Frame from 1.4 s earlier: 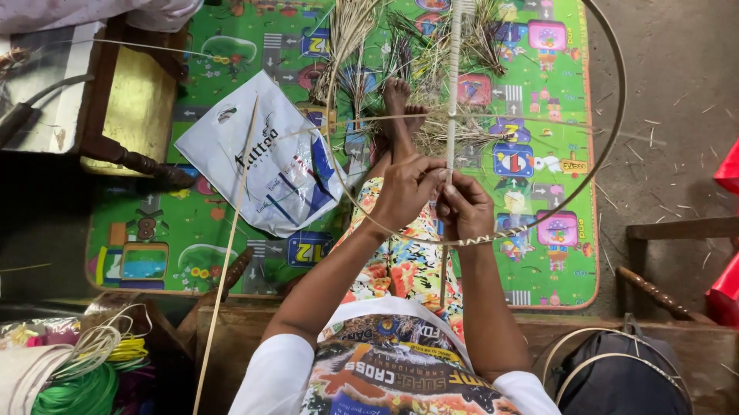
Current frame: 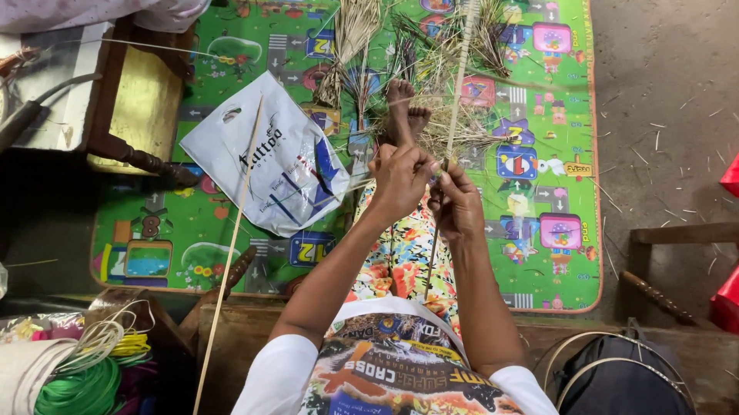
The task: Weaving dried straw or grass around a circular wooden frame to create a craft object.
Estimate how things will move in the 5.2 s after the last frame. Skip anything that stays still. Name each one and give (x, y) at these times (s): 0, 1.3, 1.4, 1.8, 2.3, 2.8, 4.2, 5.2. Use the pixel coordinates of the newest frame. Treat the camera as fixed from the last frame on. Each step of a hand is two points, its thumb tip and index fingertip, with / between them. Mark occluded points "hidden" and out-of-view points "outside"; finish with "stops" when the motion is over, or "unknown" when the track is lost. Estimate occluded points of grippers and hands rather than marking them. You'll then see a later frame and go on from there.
circular wooden hoop frame with wrapped central stick: (454, 112) (529, 97) (536, 99) (514, 101) (467, 112) (447, 118) (466, 108) (442, 115)
thin pale straw weaving strand: (372, 181) (388, 165) (377, 166) (402, 168) (436, 129) (428, 129) (402, 139) (389, 142)
left hand: (439, 167)/(434, 168) (304, 175)/(308, 182) (271, 174)/(278, 180) (349, 161)/(349, 161) (447, 118)/(454, 108) (440, 116)/(440, 119) (447, 177)/(439, 172) (428, 172)/(422, 169)
right hand: (442, 175)/(444, 170) (501, 162)/(507, 153) (506, 162)/(512, 155) (488, 168)/(493, 158) (456, 181)/(457, 174) (443, 184)/(445, 178) (457, 179)/(455, 169) (449, 169)/(444, 183)

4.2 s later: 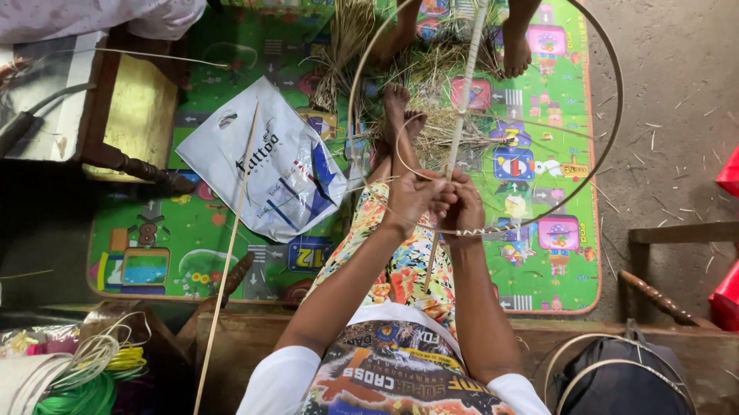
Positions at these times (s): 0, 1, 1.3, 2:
circular wooden hoop frame with wrapped central stick: (462, 112) (438, 120) stops
thin pale straw weaving strand: (398, 144) (385, 148) stops
left hand: (444, 182)/(436, 177) (425, 178)/(418, 174) stops
right hand: (455, 183)/(453, 173) (446, 173)/(441, 188) stops

